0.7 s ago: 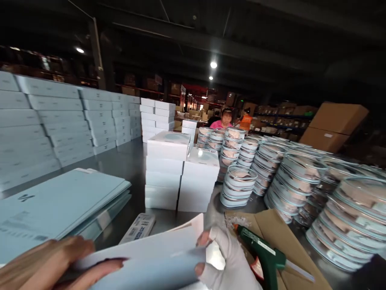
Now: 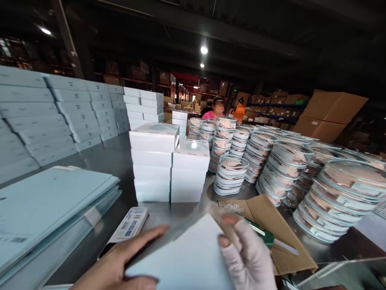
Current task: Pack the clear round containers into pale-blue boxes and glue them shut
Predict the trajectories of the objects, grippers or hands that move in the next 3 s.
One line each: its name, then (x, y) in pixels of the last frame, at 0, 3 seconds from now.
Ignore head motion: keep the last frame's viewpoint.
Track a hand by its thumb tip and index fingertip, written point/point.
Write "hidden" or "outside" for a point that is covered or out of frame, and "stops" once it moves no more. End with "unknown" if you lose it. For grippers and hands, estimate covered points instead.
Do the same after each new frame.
pale-blue box: (181, 259) outside
left hand: (152, 262)/(162, 220) outside/(167, 276)

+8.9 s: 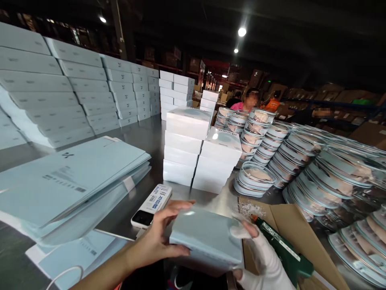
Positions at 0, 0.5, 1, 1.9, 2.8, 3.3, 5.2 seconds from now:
pale-blue box: (206, 240) (195, 233) (251, 132) (229, 133) stops
pale-blue box: hidden hidden hidden (133, 222) (193, 253) (213, 226) (217, 262)
left hand: (184, 256)/(182, 216) (179, 215)/(183, 203) (124, 181)/(129, 172) (119, 216)/(95, 217) (180, 273)/(189, 216) (194, 222)/(200, 198) outside/(215, 258)
right hand: (232, 270)/(236, 228) (242, 248)/(254, 216) (250, 158)/(267, 138) (219, 246)/(228, 241) (233, 251)/(227, 242) (315, 267)/(333, 219) unknown

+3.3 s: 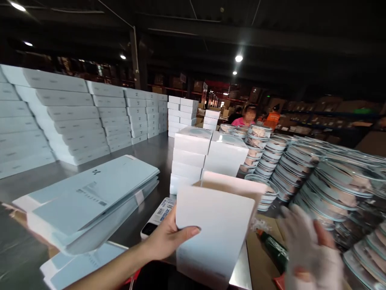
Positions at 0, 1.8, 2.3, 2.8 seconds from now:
green hot glue gun: (274, 250) hidden hidden (288, 265)
pale-blue box: (214, 230) (220, 269) (213, 278) outside
left hand: (197, 224)/(203, 206) outside/(217, 265) outside/(198, 257) outside/(197, 272)

